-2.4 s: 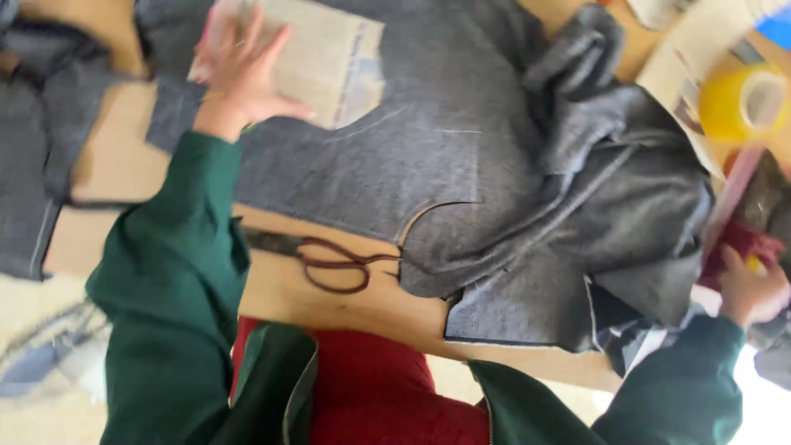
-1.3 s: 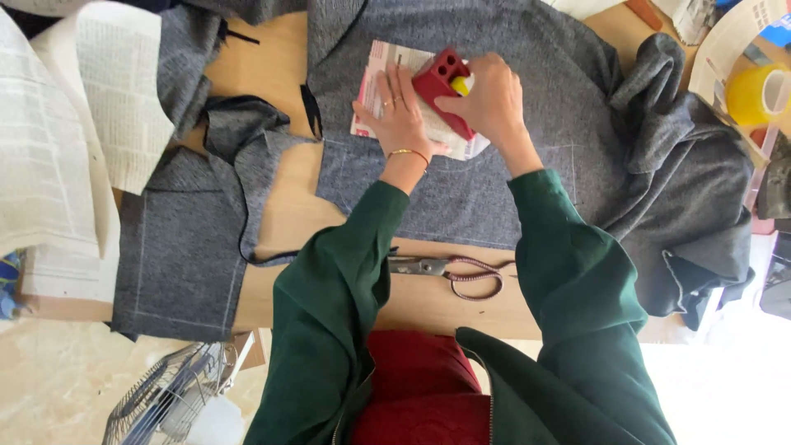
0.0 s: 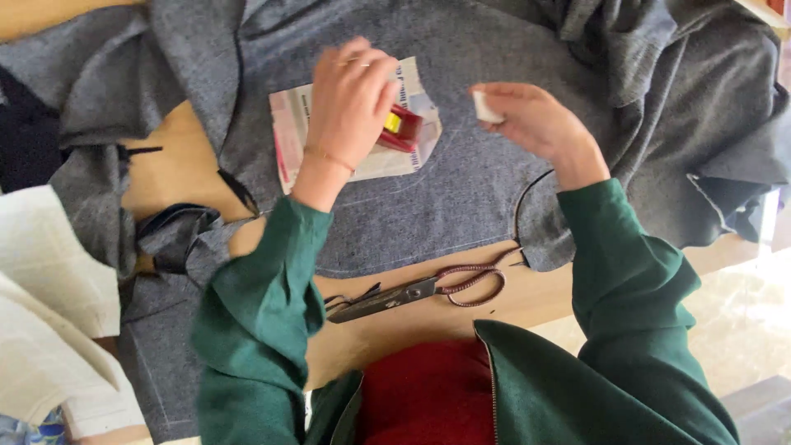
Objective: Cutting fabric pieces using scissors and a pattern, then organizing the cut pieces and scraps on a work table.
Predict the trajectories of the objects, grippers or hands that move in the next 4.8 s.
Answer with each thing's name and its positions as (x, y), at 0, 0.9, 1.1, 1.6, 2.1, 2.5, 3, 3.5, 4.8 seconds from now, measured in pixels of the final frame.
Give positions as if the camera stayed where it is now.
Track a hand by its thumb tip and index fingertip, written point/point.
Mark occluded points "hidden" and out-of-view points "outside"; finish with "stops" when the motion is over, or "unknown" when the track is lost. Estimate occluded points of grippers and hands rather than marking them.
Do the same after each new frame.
white tailor's chalk: (487, 108) (421, 60) (417, 61) (420, 39) (423, 78) (438, 98) (434, 90) (431, 85) (491, 90)
left hand: (392, 80)/(387, 72) (418, 103)/(407, 88) (412, 101)/(403, 94) (408, 100)/(407, 99) (415, 101)/(403, 103) (416, 97)/(404, 117) (439, 119)/(425, 108) (442, 149)/(429, 115) (442, 152)/(438, 115)
right hand: (487, 96)/(475, 93) (427, 56)/(424, 50) (427, 60)/(420, 47) (428, 38)/(438, 44) (435, 71)/(431, 62) (445, 87)/(439, 91) (438, 84)/(431, 80) (441, 78)/(431, 72) (495, 88)/(484, 80)

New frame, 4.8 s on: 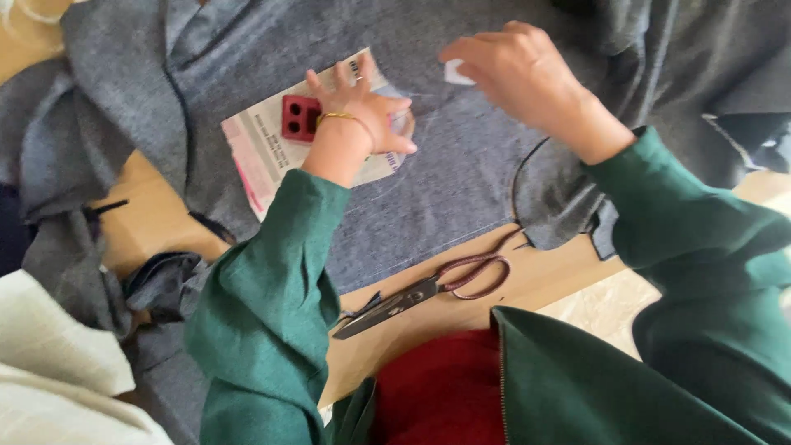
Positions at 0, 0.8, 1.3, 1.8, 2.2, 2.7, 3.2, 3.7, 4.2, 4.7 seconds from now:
white tailor's chalk: (457, 72) (412, 59) (229, 117) (229, 129) (216, 108) (253, 111) (297, 85) (288, 88) (348, 52) (336, 62)
left hand: (417, 149)/(407, 106) (262, 152)/(245, 138) (276, 150)/(249, 138) (280, 149)/(253, 137) (280, 153)/(254, 131) (292, 154)/(267, 124) (295, 155)/(268, 117) (285, 152)/(269, 114) (285, 154)/(268, 114) (370, 108)/(343, 92)
right hand: (461, 68)/(446, 63) (428, 63)/(405, 27) (229, 104)/(231, 104) (252, 101)/(241, 112) (213, 103)/(215, 99) (253, 85)/(266, 96) (297, 76)/(305, 74) (296, 61)/(310, 82) (359, 32)/(370, 50) (345, 45)/(357, 56)

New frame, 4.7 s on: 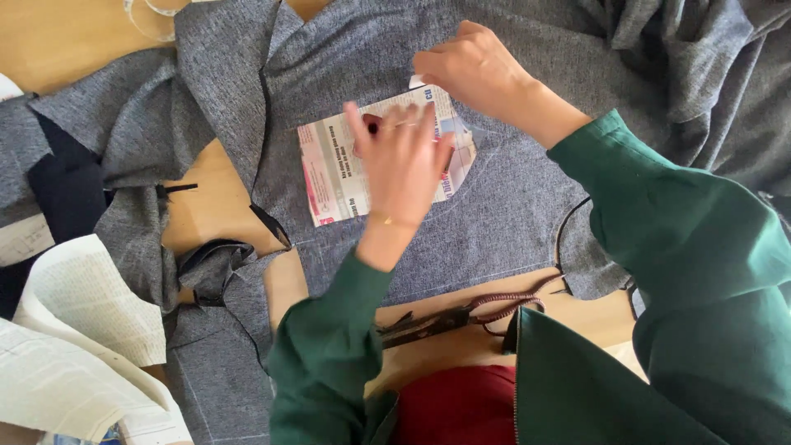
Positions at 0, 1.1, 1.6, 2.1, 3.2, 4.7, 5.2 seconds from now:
white tailor's chalk: (418, 80) (507, 80) (393, 176) (288, 136) hidden (349, 223) hidden
left hand: (446, 128)/(425, 109) (489, 136)/(444, 103) (405, 206)/(360, 177) (354, 172)/(327, 150) (375, 169)/(329, 143) (336, 211)/(334, 174) (324, 195)/(336, 169)
right hand: (429, 66)/(439, 78) (511, 74)/(536, 78) (399, 175)/(403, 166) (283, 142)/(285, 136) unknown

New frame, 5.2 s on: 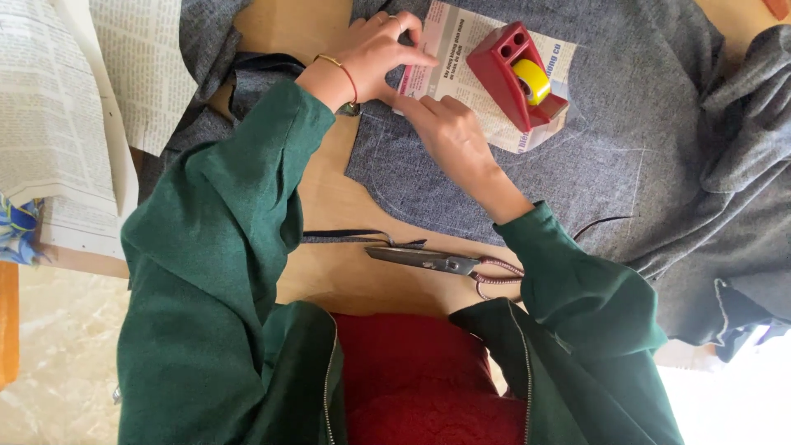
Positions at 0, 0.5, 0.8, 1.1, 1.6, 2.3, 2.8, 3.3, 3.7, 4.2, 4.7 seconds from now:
white tailor's chalk: hidden hidden hidden (447, 113) (449, 113) hidden hidden hidden (490, 126) (563, 165) (527, 163)
left hand: (400, 84)/(432, 63) (400, 104)/(433, 64) (416, 100)/(439, 59) (429, 99)/(437, 57) (426, 85)/(439, 72) (423, 97)/(451, 112) (434, 102)/(450, 117) (428, 102)/(459, 115) (445, 111)/(478, 119) (443, 116)/(463, 125) (473, 140)/(495, 138)
right hand: (414, 106)/(396, 97) (466, 121)/(427, 110) (469, 122)/(462, 112) (447, 117)/(444, 107) (445, 112)/(446, 107) (506, 127)/(489, 123) (465, 120)/(461, 111) (531, 133)/(510, 130) (496, 130)/(487, 125) (562, 160)/(558, 147) (520, 151)/(514, 142)

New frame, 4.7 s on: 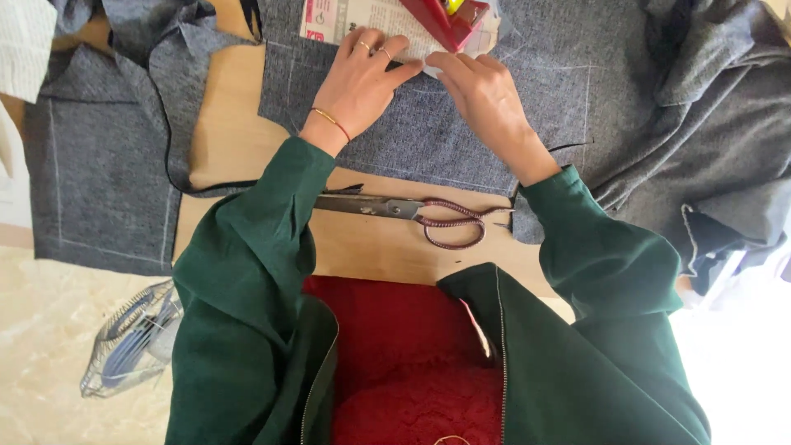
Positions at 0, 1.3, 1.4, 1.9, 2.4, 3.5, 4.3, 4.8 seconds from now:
red tape dispenser with yellow tape: (445, 12) (445, 12) (445, 12) (445, 12) (445, 12) outside outside outside
white tailor's chalk: (433, 70) (499, 66) (506, 69) (470, 71) (489, 120) stops
small newspaper pattern piece: (398, 23) (398, 23) (398, 23) (398, 23) (398, 23) (398, 23) outside outside
left hand: (396, 69)/(418, 64) (416, 75)/(444, 69) (416, 74)/(445, 69) (417, 75)/(445, 69) (412, 79)/(446, 70) (412, 60)/(416, 59) (414, 57)/(416, 55) (432, 83)/(405, 22)
right hand: (441, 72)/(431, 60) (502, 65)/(496, 52) (510, 69)/(505, 52) (470, 68)/(468, 64) (499, 74)/(516, 37) (430, 16)/outside (430, 8)/outside (428, 3)/outside

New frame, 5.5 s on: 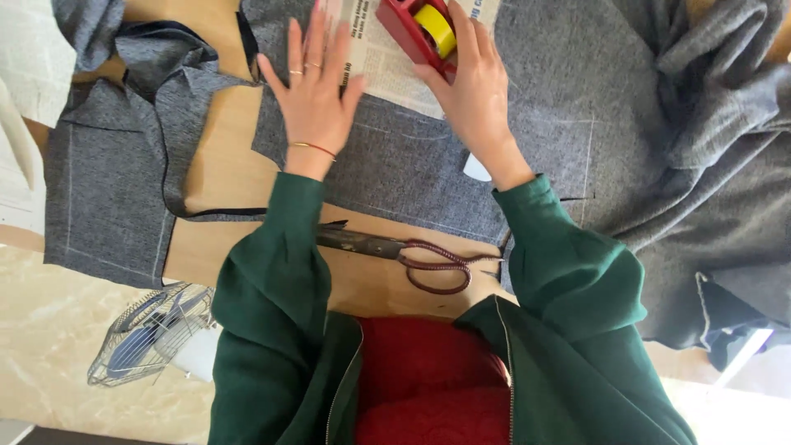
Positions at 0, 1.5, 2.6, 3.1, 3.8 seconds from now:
white tailor's chalk: (477, 167) (539, 130) outside (516, 24) (506, 48)
left hand: (371, 78)/(347, 26) (403, 63)/(405, 35) (504, 78)/(478, 34) (496, 101)/(472, 65) (480, 122)/(485, 74)
right hand: (420, 61)/(452, 7) (542, 130)/(550, 139) (520, 7)/outside (527, 18)/outside (524, 59)/(519, 53)

